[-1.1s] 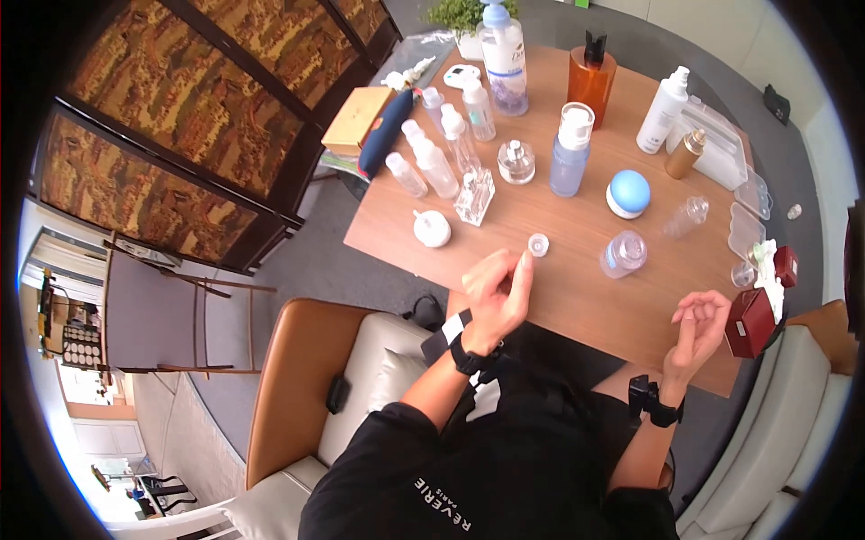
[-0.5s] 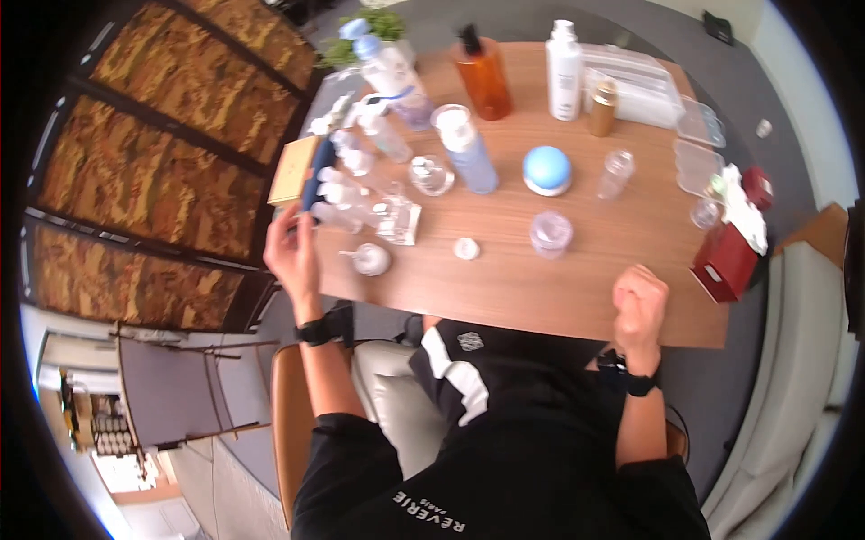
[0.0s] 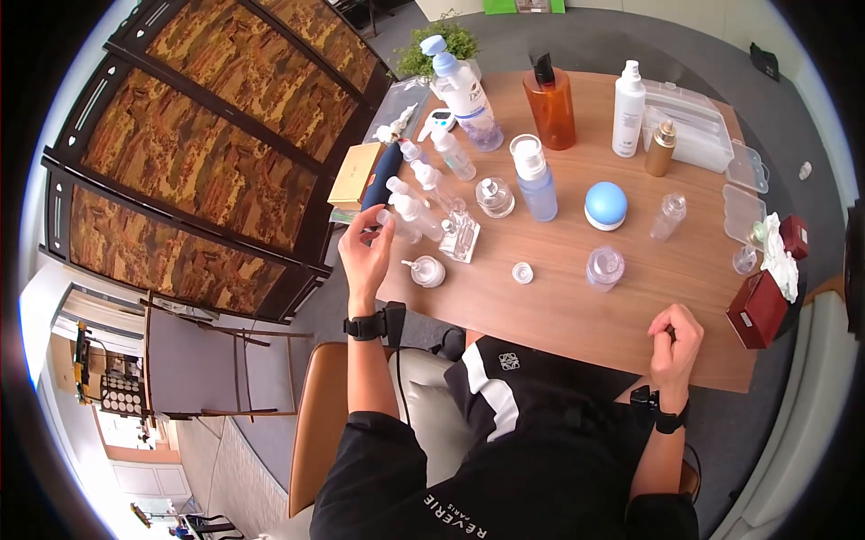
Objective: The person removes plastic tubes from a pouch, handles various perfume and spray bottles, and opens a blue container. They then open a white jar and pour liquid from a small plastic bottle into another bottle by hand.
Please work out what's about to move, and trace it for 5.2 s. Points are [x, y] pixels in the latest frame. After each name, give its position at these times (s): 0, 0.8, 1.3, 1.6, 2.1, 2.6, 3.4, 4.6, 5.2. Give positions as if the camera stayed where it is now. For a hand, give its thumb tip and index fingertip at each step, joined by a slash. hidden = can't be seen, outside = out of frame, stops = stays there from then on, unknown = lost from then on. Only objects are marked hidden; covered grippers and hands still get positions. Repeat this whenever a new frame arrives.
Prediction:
small clear plastic bottle: [404, 229] [359, 232] [582, 324] [617, 327] [609, 334] [603, 334] [606, 335] [648, 297] [650, 263]
small translucent bottle cap: [384, 217] [329, 231] [571, 310] [618, 319] [608, 329] [602, 327] [605, 330] [481, 261] [480, 263]
left hand: [392, 222]/[383, 206] [338, 228]/[327, 222] [578, 324]/[578, 290] [620, 332]/[627, 302] [617, 344]/[626, 328] [624, 336]/[608, 302] [580, 359]/[617, 344] [491, 266]/[477, 246] [491, 268]/[477, 249]
right hand: [664, 332]/[663, 334] [660, 332]/[665, 332] [594, 348]/[612, 296] [604, 344]/[617, 300] [594, 344]/[602, 314] [593, 343]/[599, 317] [598, 347]/[606, 313] [626, 314]/[653, 283] [635, 279]/[645, 248]

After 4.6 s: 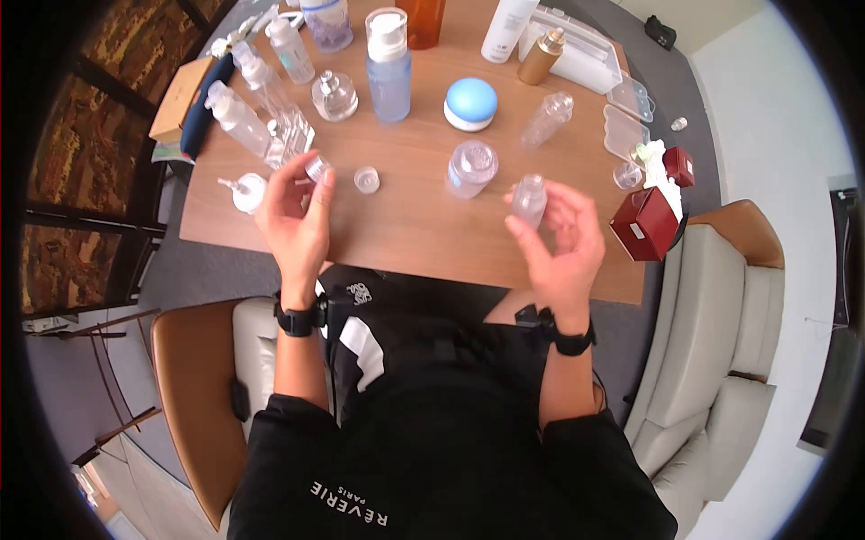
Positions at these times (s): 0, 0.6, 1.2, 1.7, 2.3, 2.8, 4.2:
small clear plastic bottle: [528, 202] [526, 166] [523, 166] [524, 166] [525, 165] stops
right hand: [507, 220]/[539, 185] [514, 180]/[527, 145] [515, 179]/[521, 144] [518, 180]/[517, 144] [519, 179]/[518, 144] [524, 177]/[521, 141] [527, 176]/[523, 140]

